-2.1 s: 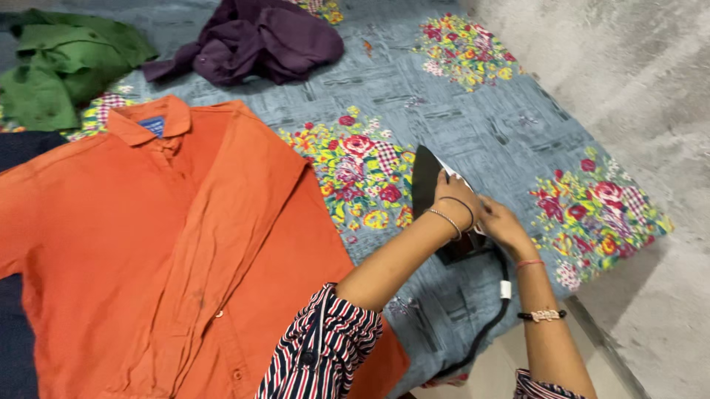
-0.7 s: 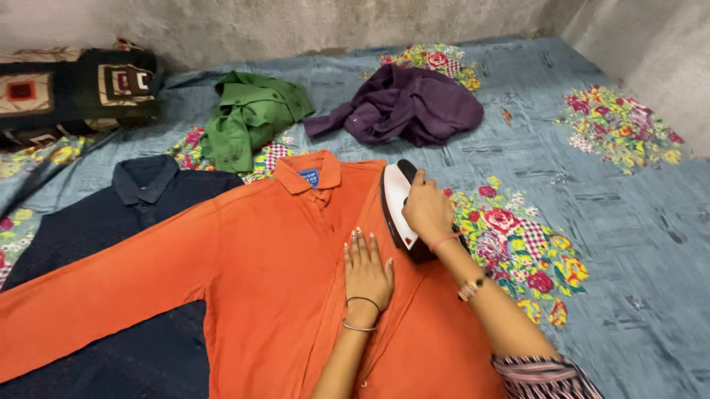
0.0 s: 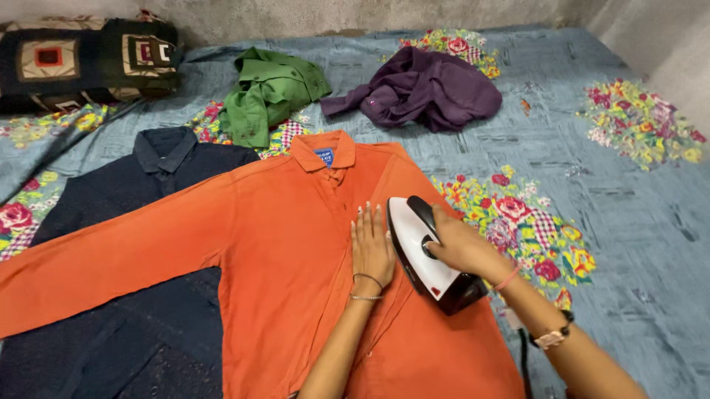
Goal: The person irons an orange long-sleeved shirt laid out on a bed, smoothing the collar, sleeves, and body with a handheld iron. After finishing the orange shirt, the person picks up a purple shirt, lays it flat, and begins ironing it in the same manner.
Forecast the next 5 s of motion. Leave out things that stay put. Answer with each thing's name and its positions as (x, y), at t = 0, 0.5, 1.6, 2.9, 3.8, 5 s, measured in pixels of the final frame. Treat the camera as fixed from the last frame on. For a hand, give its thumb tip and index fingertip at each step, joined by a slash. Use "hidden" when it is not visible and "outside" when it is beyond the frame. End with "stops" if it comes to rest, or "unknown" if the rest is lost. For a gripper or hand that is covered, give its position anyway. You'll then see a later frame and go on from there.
black and white corded iron: (430, 255) (390, 184) (401, 240) (375, 178) (418, 189) (430, 325)
left hand: (388, 232)/(376, 205) (374, 235)/(364, 201) (332, 172)/(324, 171) (337, 167)/(330, 159) (398, 277)/(383, 244) (378, 305)/(367, 281)
right hand: (431, 244)/(437, 204) (393, 173)/(400, 146) (403, 227)/(410, 200) (377, 157)/(386, 137) (425, 172)/(434, 149) (430, 310)/(433, 273)

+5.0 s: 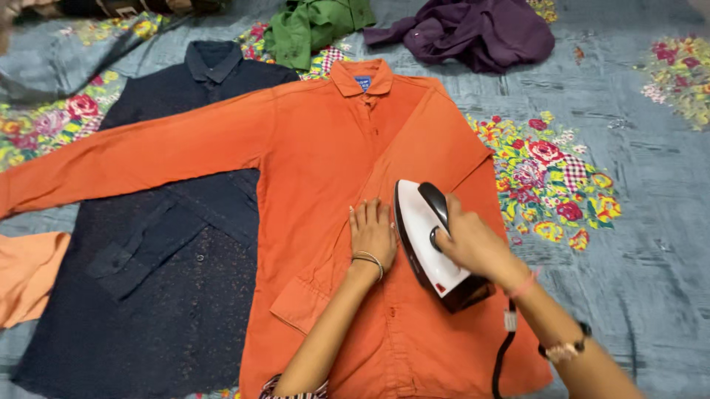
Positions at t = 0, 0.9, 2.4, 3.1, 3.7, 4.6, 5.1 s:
black and white corded iron: (437, 244) (483, 246) (477, 309) (457, 323) (512, 349) (386, 183) (354, 168)
left hand: (392, 226)/(384, 205) (397, 223)/(378, 195) (412, 266)/(399, 232) (393, 263)/(381, 237) (394, 268)/(388, 244) (352, 198)/(334, 174) (301, 152)/(286, 133)
right hand: (439, 229)/(448, 199) (490, 229)/(514, 209) (481, 293)/(503, 261) (463, 321)/(469, 274) (522, 354)/(542, 301) (385, 167)/(392, 134) (346, 146)/(357, 117)

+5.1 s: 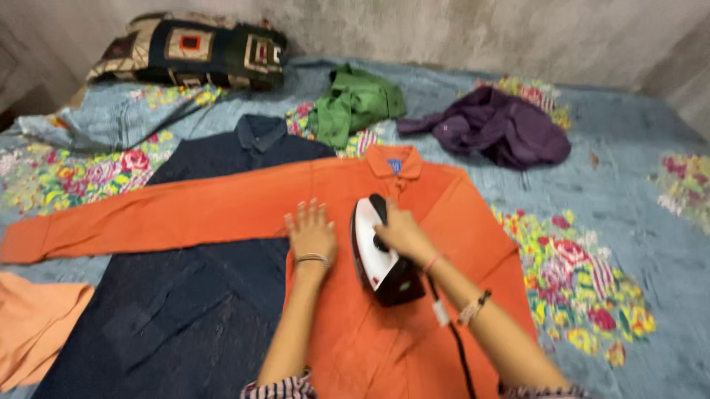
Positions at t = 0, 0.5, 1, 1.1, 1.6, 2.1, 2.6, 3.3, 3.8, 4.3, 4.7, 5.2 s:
black and white corded iron: (382, 248) (364, 186) (346, 221) (337, 210) (340, 218) (303, 198) (266, 205) (189, 197) (142, 200) (92, 193) (64, 202) (45, 214)
left hand: (330, 225)/(319, 205) (314, 215)/(302, 196) (292, 214)/(276, 199) (295, 215)/(278, 199) (294, 208)/(284, 189) (288, 220)/(277, 204) (179, 220)/(154, 202) (124, 221)/(96, 216) (84, 238)/(59, 229) (29, 239)/(23, 239) outside outside
right hand: (376, 226)/(389, 199) (362, 166)/(366, 143) (339, 204)/(345, 176) (329, 190)/(332, 166) (330, 201)/(331, 170) (294, 177)/(301, 151) (259, 197)/(247, 172) (175, 194)/(188, 174) (112, 188)/(131, 168) (59, 190)/(80, 166) (30, 202)/(42, 173) (24, 215)/(28, 183)

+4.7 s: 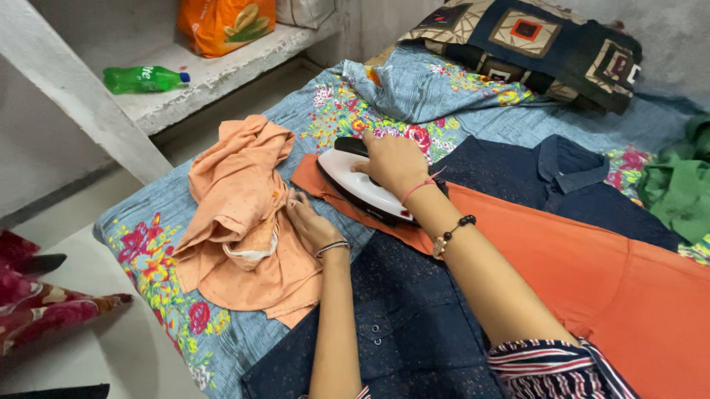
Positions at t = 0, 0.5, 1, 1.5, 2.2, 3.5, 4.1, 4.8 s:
black and white corded iron: (371, 181) (349, 183) (357, 191) (433, 221) (519, 241) outside outside outside
left hand: (291, 204)/(290, 190) (288, 200)/(284, 187) (298, 195)/(288, 184) (345, 202)/(337, 187) (380, 200)/(362, 177) (624, 331)/(615, 291) outside/(693, 362) outside
right hand: (350, 170)/(369, 144) (336, 176)/(351, 147) (346, 185)/(355, 150) (425, 207)/(443, 175) (504, 216)/(535, 199) outside outside outside

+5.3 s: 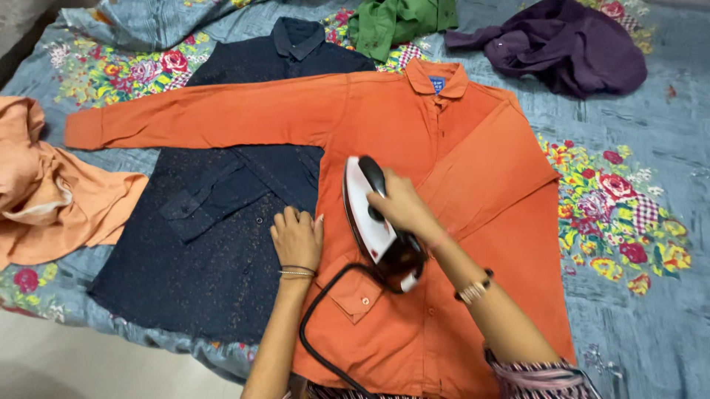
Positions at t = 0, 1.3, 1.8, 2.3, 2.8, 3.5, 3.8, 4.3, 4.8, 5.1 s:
black and white corded iron: (379, 222) (369, 305) (442, 324) (505, 330) (541, 347) (519, 208) (498, 184) (525, 175) (530, 139) (507, 179)
left hand: (322, 218)/(309, 221) (295, 338)/(273, 348) (363, 235)/(361, 237) (424, 260)/(436, 227) (454, 278)/(455, 239) (458, 183)/(453, 159) (452, 191)/(449, 162) (459, 182)/(451, 159) (469, 175)/(457, 147) (467, 178)/(454, 150)
right hand: (369, 192)/(378, 179) (359, 291)/(362, 253) (439, 309)/(439, 261) (510, 314)/(523, 287) (548, 327)/(566, 310) (529, 195)/(538, 172) (501, 159)/(520, 139) (536, 149)/(557, 144) (537, 115)/(557, 111) (511, 152)/(526, 143)

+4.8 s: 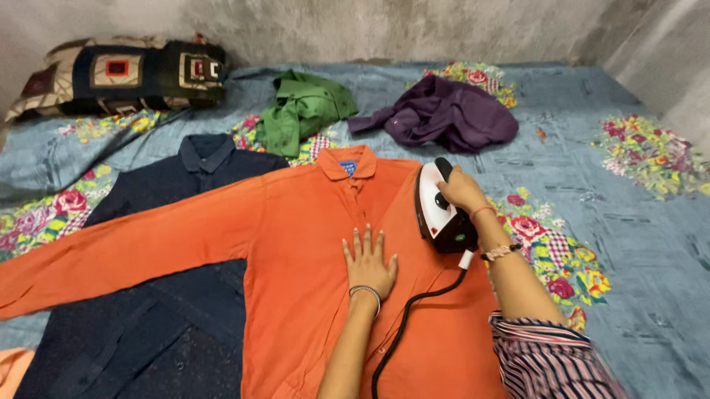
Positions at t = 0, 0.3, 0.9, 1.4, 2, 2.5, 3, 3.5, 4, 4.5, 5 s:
black and white corded iron: (443, 205) (432, 249) (425, 240) (403, 232) (449, 254) (441, 320) (413, 253) (363, 278) (338, 265) (326, 203) (314, 275)
left hand: (396, 255)/(379, 230) (396, 259)/(377, 234) (388, 253)/(377, 229) (376, 261)/(378, 231) (392, 305)/(385, 273) (386, 314)/(377, 281) (381, 298)/(365, 265) (327, 296)/(299, 273) (315, 287)/(296, 255) (274, 268)/(264, 244) (263, 264)/(253, 244)
right hand: (441, 184)/(456, 177) (427, 224)/(438, 212) (418, 219)/(425, 208) (400, 207)/(413, 199) (451, 228)/(474, 217) (435, 294)/(445, 271) (401, 226)/(416, 217) (352, 255)/(367, 241) (328, 237)/(344, 225) (320, 178)/(334, 171) (301, 255)/(314, 241)

